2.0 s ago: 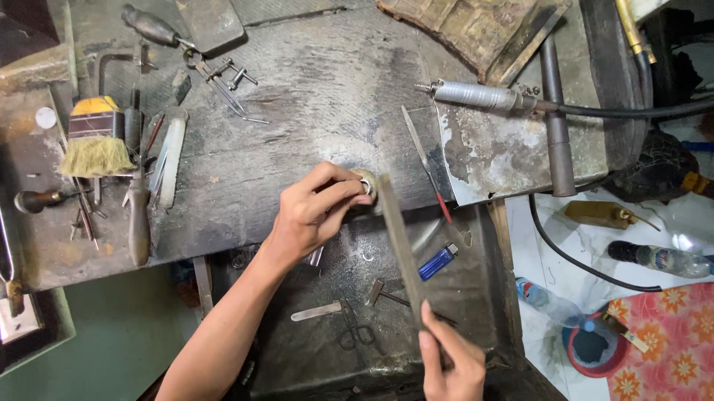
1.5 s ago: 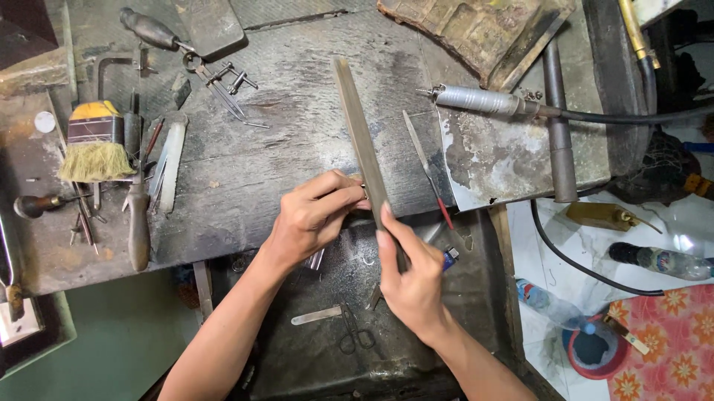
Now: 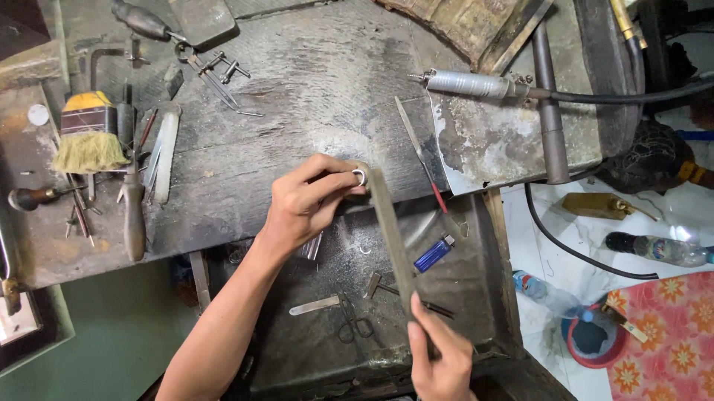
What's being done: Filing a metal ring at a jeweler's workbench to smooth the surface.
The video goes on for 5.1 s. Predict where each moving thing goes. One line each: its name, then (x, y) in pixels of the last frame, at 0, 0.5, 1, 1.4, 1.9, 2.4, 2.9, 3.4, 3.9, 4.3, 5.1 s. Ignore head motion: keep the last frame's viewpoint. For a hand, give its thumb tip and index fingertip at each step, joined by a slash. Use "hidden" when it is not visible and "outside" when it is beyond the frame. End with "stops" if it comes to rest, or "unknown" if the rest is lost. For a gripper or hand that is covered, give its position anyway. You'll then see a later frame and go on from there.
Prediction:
large flat metal file: (402, 271) (353, 137) (396, 272) (350, 144) (408, 256) (348, 136) (398, 275) (348, 141) (402, 274) (348, 146) (388, 234)
left hand: (357, 191)/(359, 180) (350, 192)/(355, 183) (353, 189)/(358, 182) (352, 178)/(356, 191) (354, 190)/(358, 182) (353, 192)/(355, 184) (354, 192)/(356, 184) (352, 186)/(356, 191) (355, 182)/(355, 189) (349, 182)/(357, 190) (345, 193)/(351, 187)
right hand: (409, 326)/(413, 298) (370, 199)/(368, 168) (405, 329)/(410, 301) (375, 201)/(363, 182) (413, 315)/(417, 286) (372, 203)/(369, 171) (406, 329)/(411, 302) (377, 198)/(366, 179) (411, 327)/(409, 303) (380, 204)/(367, 183) (393, 291)/(399, 264)

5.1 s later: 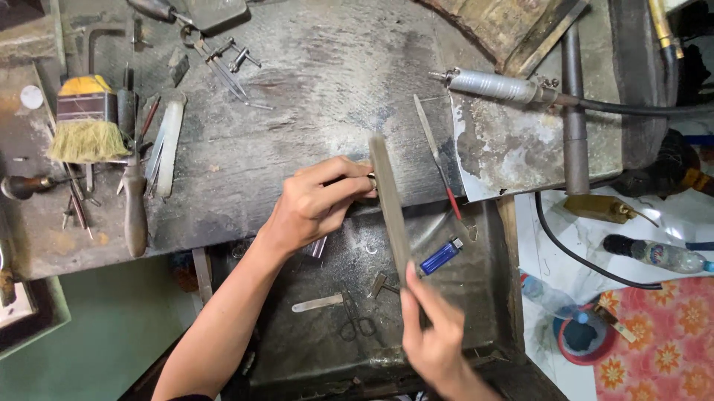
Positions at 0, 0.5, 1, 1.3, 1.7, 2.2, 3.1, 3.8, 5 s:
large flat metal file: (399, 237) (401, 170) (398, 230) (364, 145) (413, 271) (369, 150) (375, 158) (393, 205) (425, 257)
small silver ring: (371, 182) (374, 186) (370, 183) (373, 190) (373, 186) (373, 188) (373, 188) (371, 187) (353, 213)
left hand: (361, 196)/(367, 191) (375, 200)/(371, 191) (363, 195)/(369, 190) (363, 188)/(371, 195) (366, 186)/(370, 194) (362, 188)/(372, 197) (353, 199)/(368, 192) (351, 197)/(366, 191) (358, 221)/(353, 203)
right hand: (402, 297)/(410, 269) (407, 244)/(409, 212) (403, 293)/(408, 266) (393, 206)/(382, 180) (418, 327)/(419, 304) (393, 214)/(384, 189) (395, 228)/(394, 195) (409, 272)/(409, 241) (426, 305)/(441, 278)

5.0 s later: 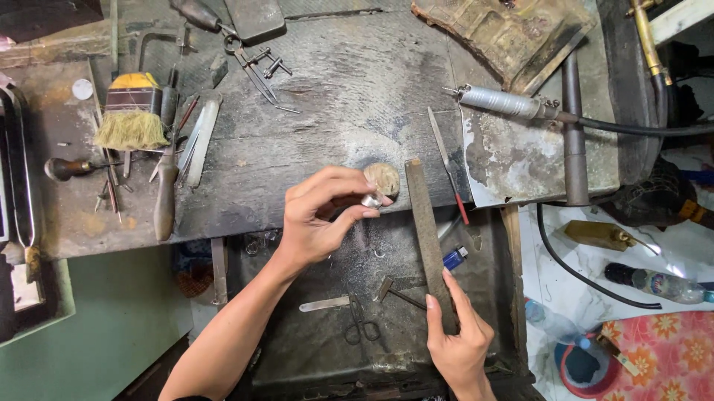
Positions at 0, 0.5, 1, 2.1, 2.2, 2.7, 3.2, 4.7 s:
large flat metal file: (432, 256) (431, 256) (428, 254) (412, 274) (411, 265) (390, 135) (418, 280) (389, 142)
small silver ring: (370, 202) (370, 193) (388, 189) (388, 181) stops
left hand: (374, 211)/(372, 192) (386, 208)/(367, 197) (389, 198)/(389, 184) (387, 191)/(390, 182) (382, 192)/(388, 182) (380, 179)/(389, 190) (382, 180)/(389, 190) (379, 194)/(389, 184)
right hand: (432, 303)/(447, 276) (431, 302)/(447, 275) (430, 301)/(446, 275) (424, 335)/(427, 306) (420, 324)/(422, 295) (404, 198)/(397, 171) (421, 337)/(424, 313) (403, 211)/(404, 179)

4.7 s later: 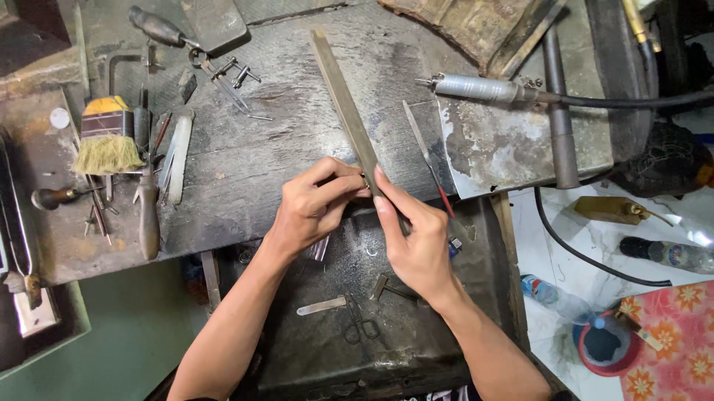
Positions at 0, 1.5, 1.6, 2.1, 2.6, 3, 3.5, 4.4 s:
large flat metal file: (360, 140) (394, 234) (379, 183) (412, 237) (360, 152) (409, 215) (377, 184) (390, 217)
right hand: (382, 209)/(379, 176) (402, 291)/(395, 269) (396, 242)/(386, 220) (415, 296)/(417, 267) (382, 216)/(379, 185) (414, 278)/(417, 246) (388, 243)/(385, 218) (398, 277)/(400, 248)

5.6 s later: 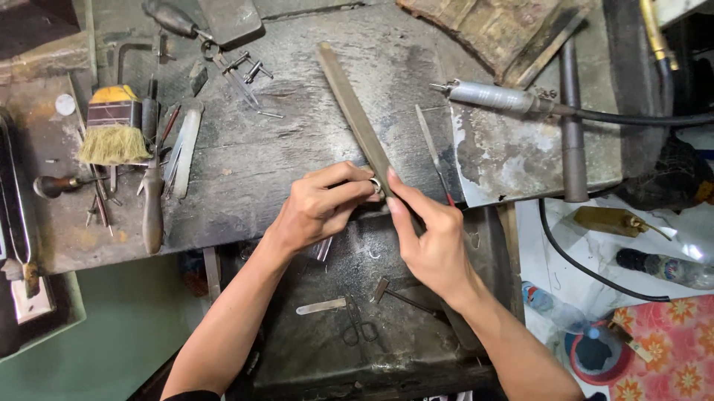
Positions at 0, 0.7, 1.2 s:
large flat metal file: (370, 145) (395, 214) (408, 207)
left hand: (364, 186)/(373, 195) (367, 194)/(372, 186) (374, 199)/(370, 190)
right hand: (394, 202)/(385, 181) (400, 275)/(404, 249) (413, 272)/(417, 242)

